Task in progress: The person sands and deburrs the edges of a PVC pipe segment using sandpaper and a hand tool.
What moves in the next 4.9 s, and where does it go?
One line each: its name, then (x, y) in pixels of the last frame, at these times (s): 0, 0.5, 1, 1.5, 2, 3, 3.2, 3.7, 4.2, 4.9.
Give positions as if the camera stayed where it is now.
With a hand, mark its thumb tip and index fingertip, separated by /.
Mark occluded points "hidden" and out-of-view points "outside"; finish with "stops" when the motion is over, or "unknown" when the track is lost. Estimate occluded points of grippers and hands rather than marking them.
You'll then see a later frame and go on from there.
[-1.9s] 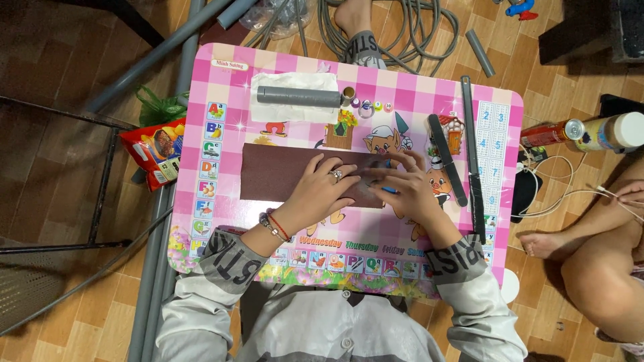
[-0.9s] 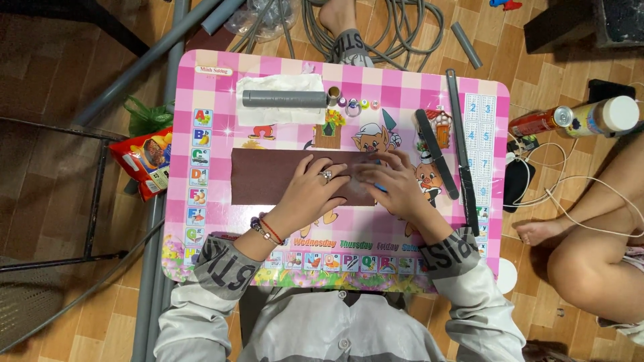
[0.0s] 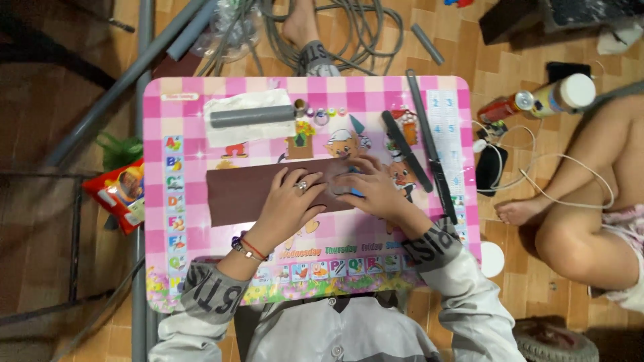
right hand: (337, 195)/(333, 178) (347, 180)/(341, 178) (344, 189)/(334, 189) (345, 186)/(327, 184) (345, 190)/(332, 190) (345, 190)/(331, 192) (364, 165)/(354, 158) (352, 176)/(344, 168) (347, 183)/(341, 184) (348, 182)/(343, 187)

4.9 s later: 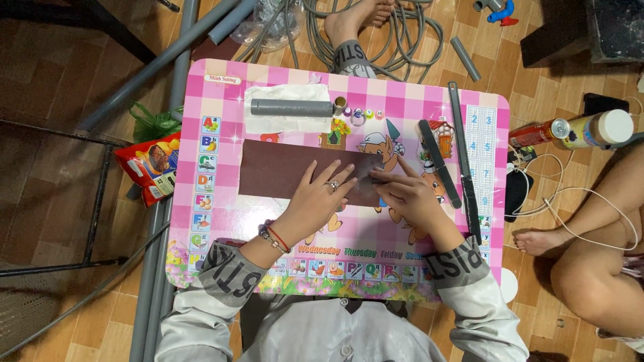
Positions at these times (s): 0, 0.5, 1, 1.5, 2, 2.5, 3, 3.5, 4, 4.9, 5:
right hand: (380, 185)/(374, 189) (374, 188)/(370, 190) (376, 186)/(371, 188) (373, 181)/(365, 182) (375, 188)/(373, 186) (379, 186)/(379, 180) (373, 185)/(370, 186) (378, 180)/(376, 168) (363, 187)/(365, 172) (375, 181)/(371, 169) (368, 187)/(361, 178)

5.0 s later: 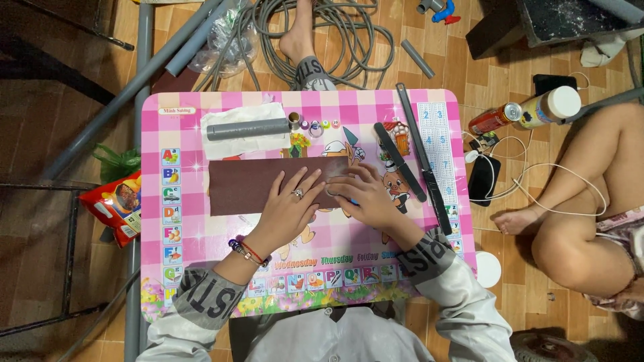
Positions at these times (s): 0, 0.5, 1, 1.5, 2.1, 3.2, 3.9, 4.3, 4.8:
small gray PVC ring: (331, 188) (336, 181) (341, 186) (332, 184) (330, 186) (381, 162) (331, 206) (314, 199) (313, 200)
left hand: (316, 204)/(323, 185) (316, 203)/(322, 182) (316, 203)/(323, 180) (315, 204)/(323, 179) (315, 203)/(323, 180) (316, 201)/(317, 183) (332, 216)/(327, 197) (321, 209)/(310, 193) (321, 207)/(304, 201)
right hand: (335, 193)/(327, 185) (337, 185)/(333, 180) (336, 192)/(333, 180) (333, 190)/(327, 180) (331, 191)/(328, 176) (393, 157)/(382, 140) (341, 192)/(334, 199) (394, 155)/(397, 149) (409, 152)/(419, 158)

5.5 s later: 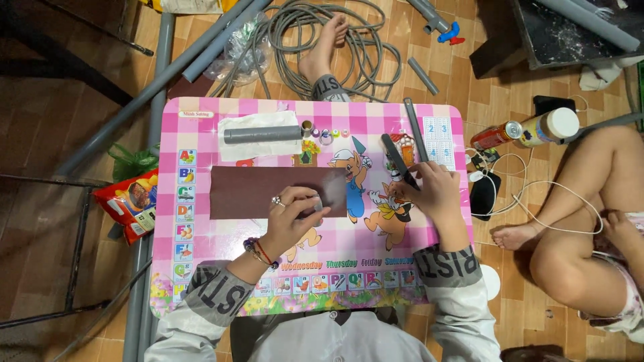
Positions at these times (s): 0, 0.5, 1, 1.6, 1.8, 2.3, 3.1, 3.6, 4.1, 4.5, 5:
small gray PVC ring: (316, 205) (315, 202) (319, 212) (324, 214) (330, 217) (313, 203) (320, 208) (330, 216) (319, 209) (317, 209) (323, 217)
black nail file: (404, 169) (400, 168) (352, 210) (336, 219) (336, 223) (345, 210) (344, 214) (337, 224) (343, 216) (341, 219) (342, 225)
left hand: (326, 209)/(318, 202) (323, 207)/(317, 197) (331, 228)/(324, 205) (330, 233)/(321, 211) (334, 236)/(325, 213) (328, 220)/(311, 203) (334, 225)/(317, 209) (336, 234)/(321, 217) (332, 228)/(316, 209) (331, 228)/(312, 210) (336, 232)/(316, 217)
right hand: (397, 187)/(410, 171) (403, 181)/(414, 176) (358, 213)/(360, 202) (349, 219)/(350, 208) (348, 222)/(348, 212) (354, 214)/(357, 206) (354, 218)/(352, 209) (350, 224)/(350, 215) (353, 220)/(352, 213) (349, 225)/(351, 217) (348, 228)/(346, 217)

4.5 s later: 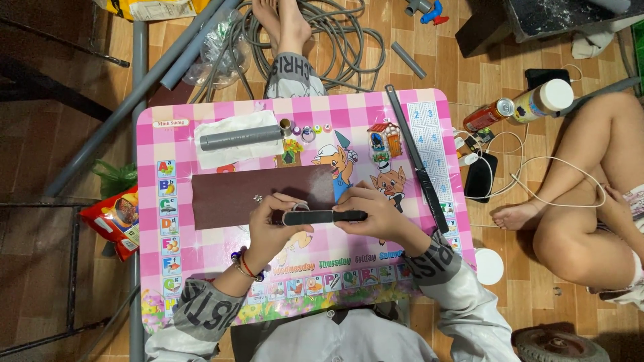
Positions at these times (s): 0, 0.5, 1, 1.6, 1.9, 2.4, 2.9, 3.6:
small gray PVC ring: (301, 209) (308, 217) (312, 215) (318, 216) (313, 214) (308, 220) (313, 211) (308, 205)
left hand: (317, 226)/(296, 210) (322, 230)/(301, 217) (322, 232)/(303, 217) (325, 234)/(309, 219) (322, 230)/(309, 214) (321, 227)/(306, 215) (322, 227)/(308, 214) (309, 220)/(308, 200)

